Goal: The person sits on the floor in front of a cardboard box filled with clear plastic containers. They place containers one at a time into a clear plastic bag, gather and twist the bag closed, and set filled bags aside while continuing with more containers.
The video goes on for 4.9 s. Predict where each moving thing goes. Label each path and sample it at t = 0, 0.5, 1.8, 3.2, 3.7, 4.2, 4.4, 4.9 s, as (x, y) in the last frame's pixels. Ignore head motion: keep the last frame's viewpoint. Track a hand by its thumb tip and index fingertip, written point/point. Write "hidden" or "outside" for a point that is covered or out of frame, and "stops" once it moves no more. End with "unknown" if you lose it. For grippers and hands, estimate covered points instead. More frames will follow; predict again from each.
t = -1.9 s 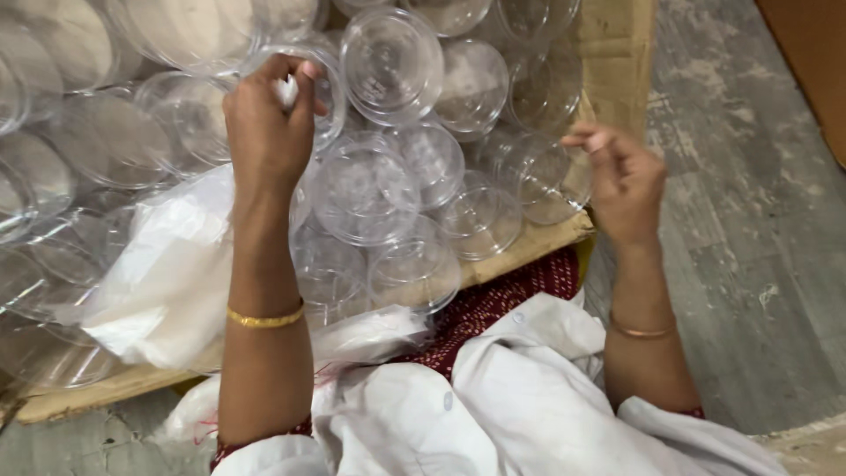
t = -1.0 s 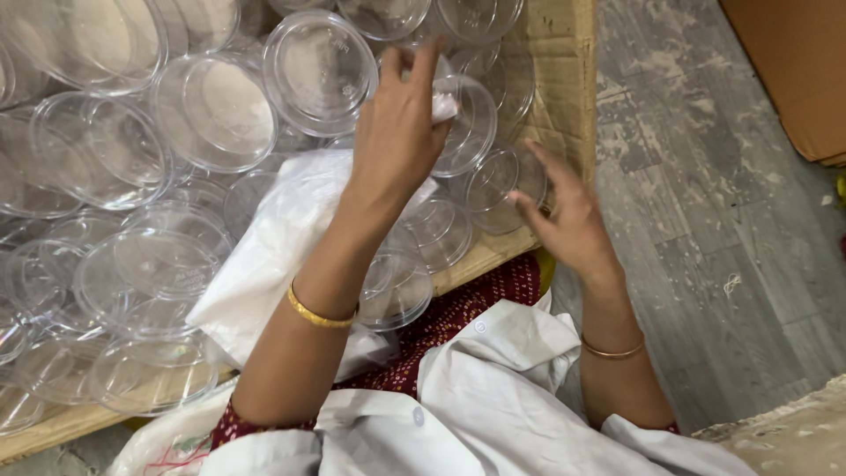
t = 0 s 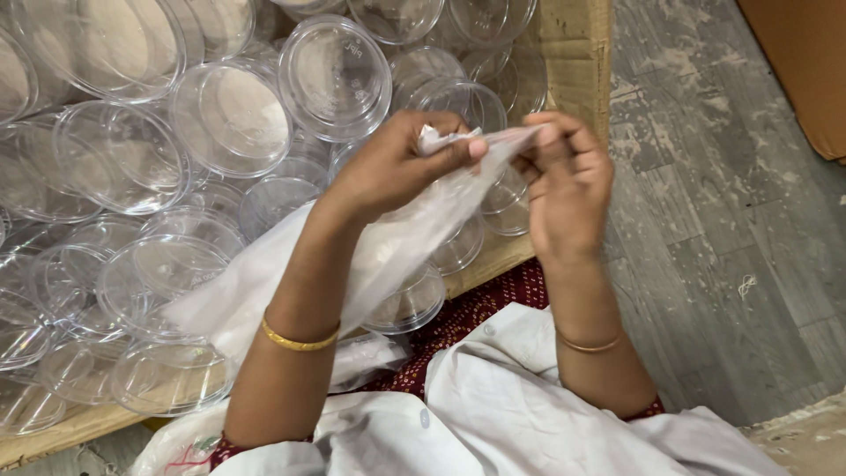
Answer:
bunch of white plastic bags: (284, 278) (292, 254) (382, 207) (372, 227) (358, 214) (313, 233) (356, 224) (391, 211)
clear plastic bag: (436, 212) (471, 207) (602, 186) hidden hidden hidden hidden hidden
clear plastic bag: hidden hidden hidden (491, 179) (502, 158) (383, 131) (470, 108) (673, 179)
clear round plastic container: (456, 116) (456, 116) (640, 153) hidden hidden hidden hidden hidden
clear round plastic container: (334, 79) (334, 79) (334, 79) (334, 79) (334, 79) (340, 66) (471, 46) (607, 110)
left hand: (481, 142)/(461, 161) (430, 142)/(409, 129) (595, 55)/(581, 66) (509, 100)/(519, 68) (438, 90)/(423, 109) (286, 56)/(263, 38) (398, 39)/(385, 10) (567, 30)/(556, 47)
right hand: (542, 129)/(531, 123) (591, 134)/(577, 141) (651, 116)/(605, 98) (550, 109)/(546, 102) (612, 109)/(604, 132) (410, 17)/(408, 21) (554, 22)/(553, 16) (656, 75)/(630, 72)

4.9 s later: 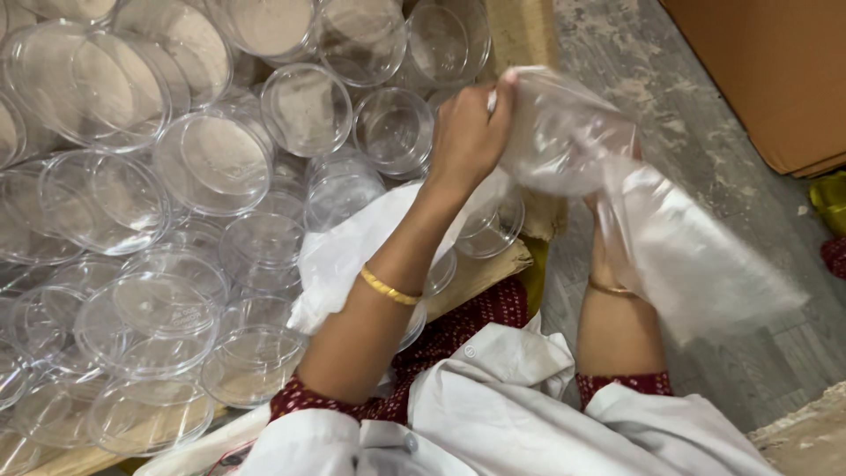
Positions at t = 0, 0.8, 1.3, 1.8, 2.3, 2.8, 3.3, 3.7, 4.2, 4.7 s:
bunch of white plastic bags: (370, 238) (422, 212) (425, 207) (407, 213) (339, 238) (408, 194) (422, 222) (410, 210) (414, 217) (428, 216)
clear plastic bag: (628, 198) (607, 141) hidden hidden hidden hidden hidden hidden hidden hidden
clear plastic bag: hidden hidden hidden (465, 160) (433, 176) (374, 82) (447, 105) (553, 236) (557, 202) (609, 208)
clear round plastic container: (562, 139) (604, 150) hidden hidden hidden hidden hidden hidden hidden hidden
clear round plastic container: (447, 42) (447, 42) (447, 42) (447, 42) (447, 42) (480, 36) (517, 30) (565, 90) (575, 166) (610, 232)
left hand: (519, 70)/(514, 85) (478, 78)/(492, 72) (449, 55)/(486, 73) (475, 111)/(456, 120) (398, 95)/(386, 105) (439, 53)/(429, 31) (458, 73)/(454, 34) (523, 55)/(543, 25) (553, 54)/(543, 43) (511, 89)/(503, 74)
right hand: (604, 106)/(582, 104) (621, 110)/(624, 117) (519, 127)/(524, 103) (504, 127)/(498, 122) (556, 97)/(554, 122) outside (595, 31)/(600, 20) (663, 102)/(647, 74) (615, 116)/(559, 101) (605, 171)/(625, 178)

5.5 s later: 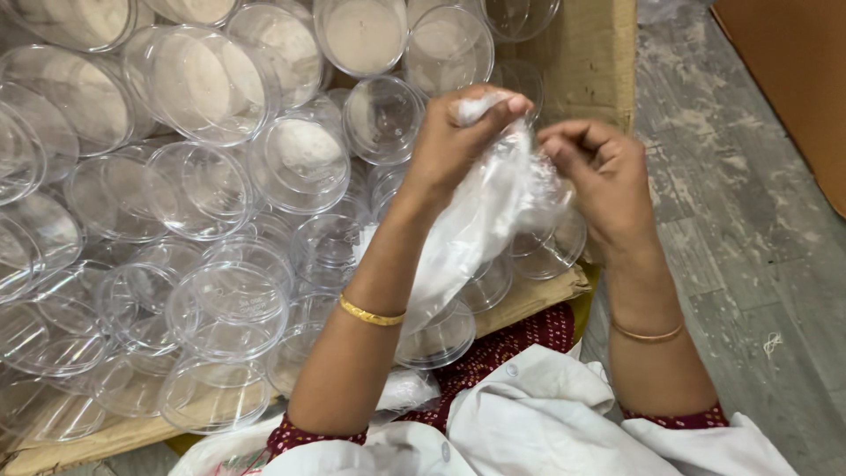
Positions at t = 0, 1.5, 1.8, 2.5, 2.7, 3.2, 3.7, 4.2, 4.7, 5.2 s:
bunch of white plastic bags: (456, 231) (410, 203) (406, 211) (399, 226) (406, 219) (419, 247) (457, 224) (472, 218) (461, 232) (461, 232)
clear plastic bag: (529, 185) (464, 181) (429, 88) (421, 127) (459, 112) (553, 237) (666, 221) hidden hidden hidden
clear round plastic container: (448, 50) (448, 50) (461, 45) (488, 106) (478, 139) (572, 284) (666, 233) hidden hidden hidden
left hand: (520, 107)/(526, 105) (438, 84)/(426, 112) unknown
right hand: (552, 135)/(545, 128) (607, 119)/(584, 147) (527, 43)/(521, 40) (552, 84)/(541, 87) (520, 110)/(513, 107) (558, 181)/(518, 164) (666, 176)/(685, 186) (583, 137)/(589, 97) (552, 154)/(561, 140) (561, 130)/(556, 121)

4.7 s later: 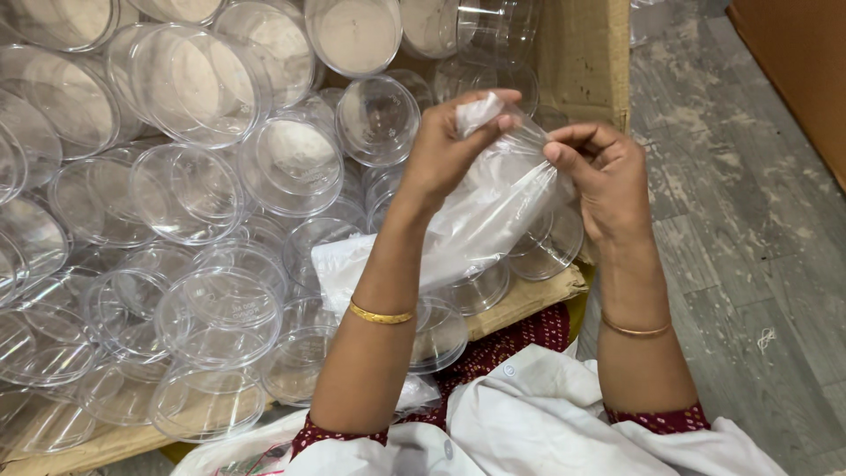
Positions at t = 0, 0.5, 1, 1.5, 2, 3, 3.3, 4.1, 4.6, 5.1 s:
bunch of white plastic bags: (456, 231) (457, 231) (452, 238) (443, 202) (468, 198) (515, 216) (510, 203) (506, 211) (508, 210) (508, 217)
clear plastic bag: (516, 185) (516, 180) (518, 161) (528, 113) (547, 77) (686, 236) (664, 237) hidden hidden hidden
clear plastic bag: hidden hidden hidden hidden hidden hidden hidden (551, 155) (562, 152) (569, 154)
clear round plastic container: (496, 24) (496, 24) (496, 24) (521, 28) (547, 33) (717, 283) (663, 250) hidden hidden hidden
left hand: (509, 123)/(515, 101) (520, 117)/(531, 106) (507, 100)/(518, 118) (484, 51)/(468, 56) outside (626, 98)/(601, 92) (577, 64)/(579, 47) (552, 70)/(562, 78) (555, 75)/(567, 85) (565, 107)/(563, 123)
right hand: (547, 151)/(556, 136) (556, 126)/(550, 118) (601, 91)/(582, 99) outside unknown

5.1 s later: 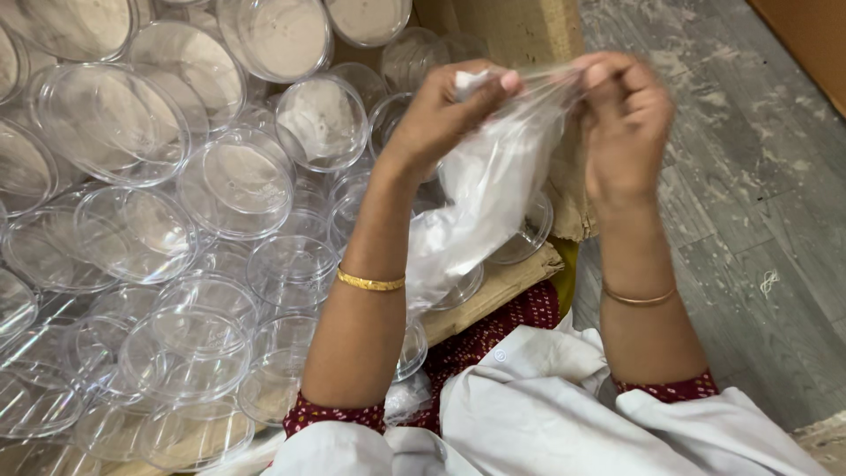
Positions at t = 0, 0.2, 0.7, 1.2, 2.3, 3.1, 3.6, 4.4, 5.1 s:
bunch of white plastic bags: (473, 205) (470, 200) (439, 267) (420, 270) (420, 222) (464, 209) (465, 202) (451, 197) (456, 204)
clear plastic bag: (522, 132) (523, 150) (552, 200) (497, 230) (620, 167) (615, 140) (623, 14) stops
clear round plastic container: (518, 227) (518, 227) (507, 232) (498, 236) (631, 157) (610, 155) (621, 15) stops
left hand: (512, 83)/(516, 99) (491, 53)/(497, 82) (516, 153)/(476, 143) (459, 186)/(469, 165) (596, 89)/(588, 92) (517, 93)/(533, 94) (481, 74)/(510, 85) (452, 59)/(483, 74) (458, 68)/(486, 83)
right hand: (587, 74)/(576, 76) (645, 85)/(610, 129) (701, 193)/(680, 191) (572, 213)/(563, 188) (651, 123)/(615, 124) (631, 116)/(638, 113) (565, 122)/(568, 95) (549, 148)/(543, 131) (631, 95)/(631, 90)

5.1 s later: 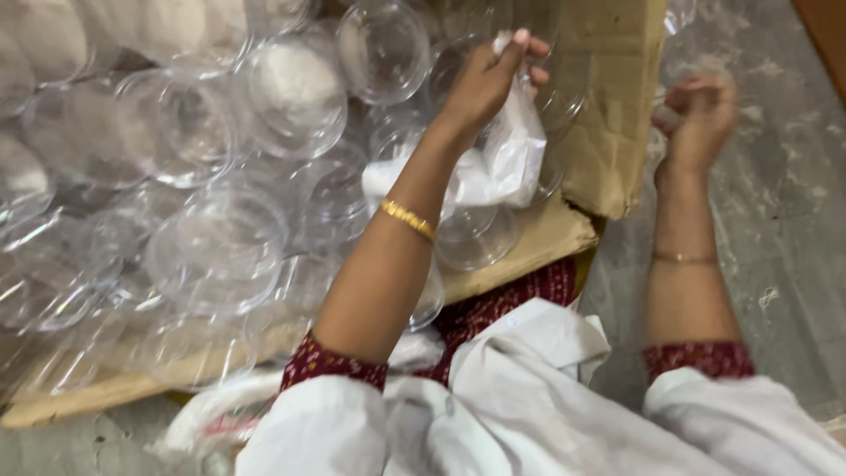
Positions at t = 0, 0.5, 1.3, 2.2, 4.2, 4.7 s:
bunch of white plastic bags: (496, 165) (486, 184) (491, 180) (486, 164) (494, 158) (492, 156)
clear plastic bag: (677, 13) (677, 13) outside hidden hidden hidden
clear round plastic container: (676, 14) (676, 14) outside hidden hidden hidden
left hand: (532, 20)/(552, 44) (521, 62)/(536, 85) (527, 53)/(543, 78) (529, 16)/(546, 40) (526, 25)/(544, 42) (525, 22)/(544, 41)
right hand: (687, 86)/(686, 82) (604, 62)/(607, 66) outside (521, 142)/(525, 125) unknown

